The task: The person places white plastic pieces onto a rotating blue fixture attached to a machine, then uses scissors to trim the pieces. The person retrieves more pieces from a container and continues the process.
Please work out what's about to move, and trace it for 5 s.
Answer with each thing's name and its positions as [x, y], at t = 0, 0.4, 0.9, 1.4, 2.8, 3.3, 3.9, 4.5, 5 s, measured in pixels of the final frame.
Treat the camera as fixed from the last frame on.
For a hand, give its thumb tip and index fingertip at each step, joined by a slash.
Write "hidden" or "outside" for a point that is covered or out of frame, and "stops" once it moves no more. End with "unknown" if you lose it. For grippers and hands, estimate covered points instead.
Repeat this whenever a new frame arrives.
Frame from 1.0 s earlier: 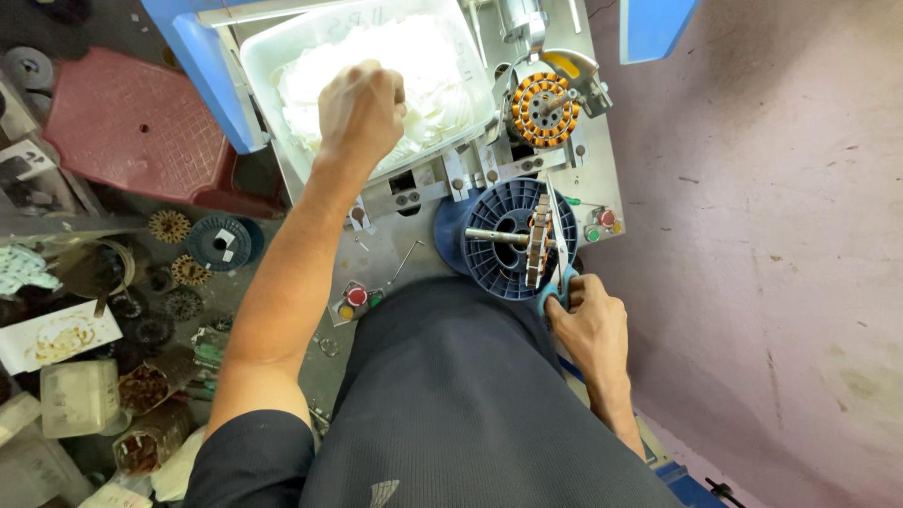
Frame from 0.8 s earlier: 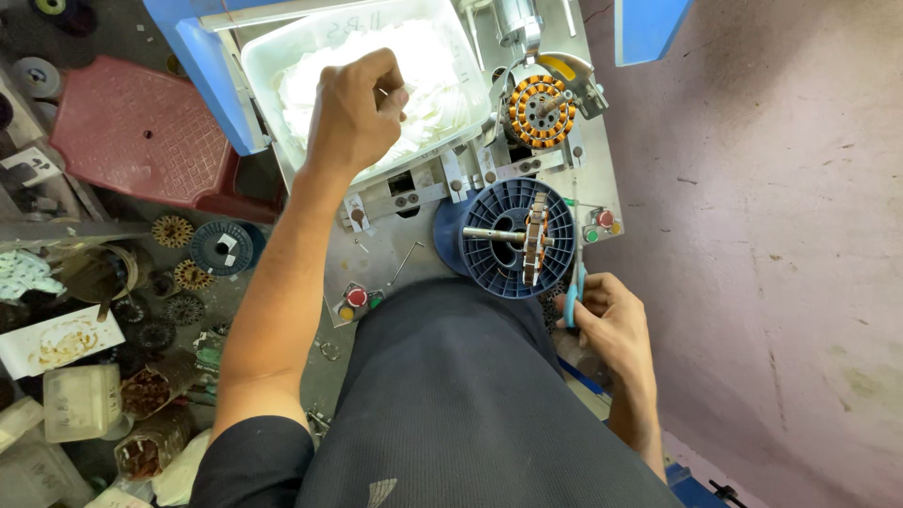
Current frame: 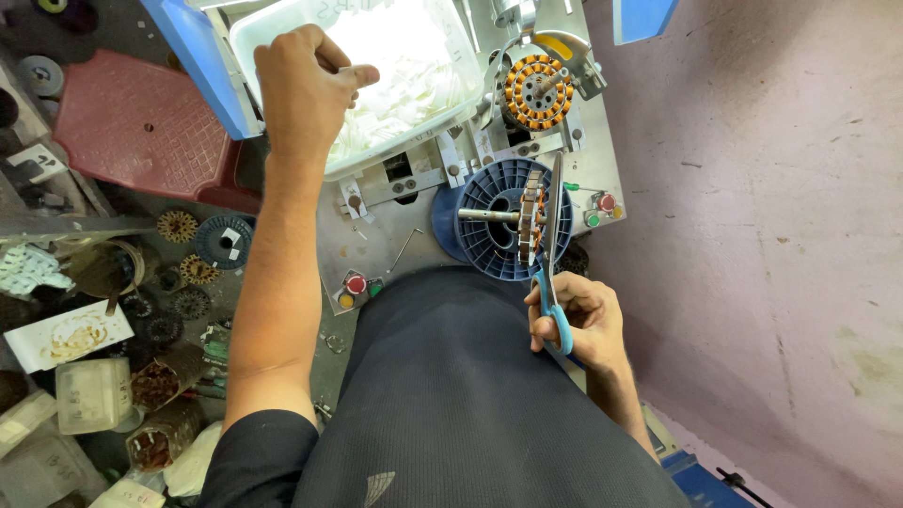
blue-handled scissors: [549, 257] [546, 257] [529, 249] [518, 250] [557, 232] [549, 213] stops
small white plastic piece: [347, 72] [336, 58] [456, 135] [494, 155] [522, 193] [542, 247] [548, 255] [559, 259] [544, 263]
left hand: [377, 65]/[347, 74] [368, 48]/[343, 46] [469, 136]/[459, 119] [497, 158]/[489, 144] [522, 198]/[519, 180] [533, 240]/[550, 231] [538, 245]/[539, 246] [547, 263]/[556, 248] [534, 268]/[536, 265]
right hand: [536, 324]/[532, 302] [532, 324]/[528, 302] [511, 319]/[513, 291] [504, 317]/[510, 295] [550, 265]/[572, 250] [549, 247]/[556, 245] [546, 271]/[561, 257] [566, 261]/[572, 251] [546, 266]/[555, 253]

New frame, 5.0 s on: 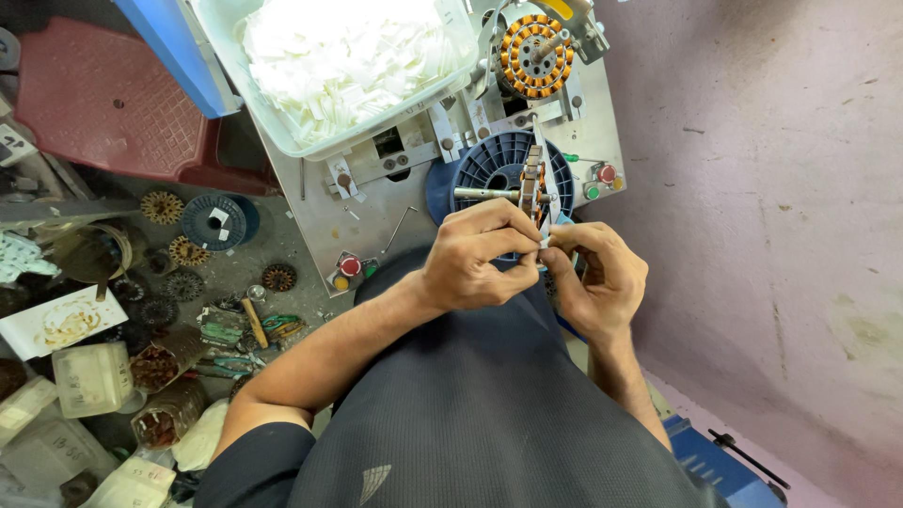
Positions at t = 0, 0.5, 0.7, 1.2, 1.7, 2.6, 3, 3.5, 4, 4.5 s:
blue-handled scissors: [552, 196] [552, 196] [552, 196] [552, 196] [552, 196] [552, 196] [553, 206] [575, 219] [538, 238] [509, 228]
small white plastic piece: [543, 246] [547, 173] [543, 186] [543, 196] [538, 197] hidden hidden hidden hidden hidden
small white plastic piece: hidden hidden hidden hidden hidden hidden hidden [367, 33] [438, 88] [488, 114]
left hand: [533, 251]/[536, 248] [543, 256]/[542, 136] [544, 247]/[546, 147] [532, 234]/[533, 154] [516, 197]/[521, 187] [476, 148]/[475, 123] [335, 73]/[341, 68] [369, 37]/[368, 30] [455, 93]/[448, 65] [488, 117]/[484, 102]
right hand: [545, 248]/[555, 234] [555, 182]/[562, 168] [553, 190]/[553, 181] [545, 200]/[554, 189] [548, 198]/[551, 190] [551, 226]/[563, 212] [540, 257]/[572, 229] [565, 254]/[573, 243] [522, 298]/[514, 262] [493, 295]/[496, 265]

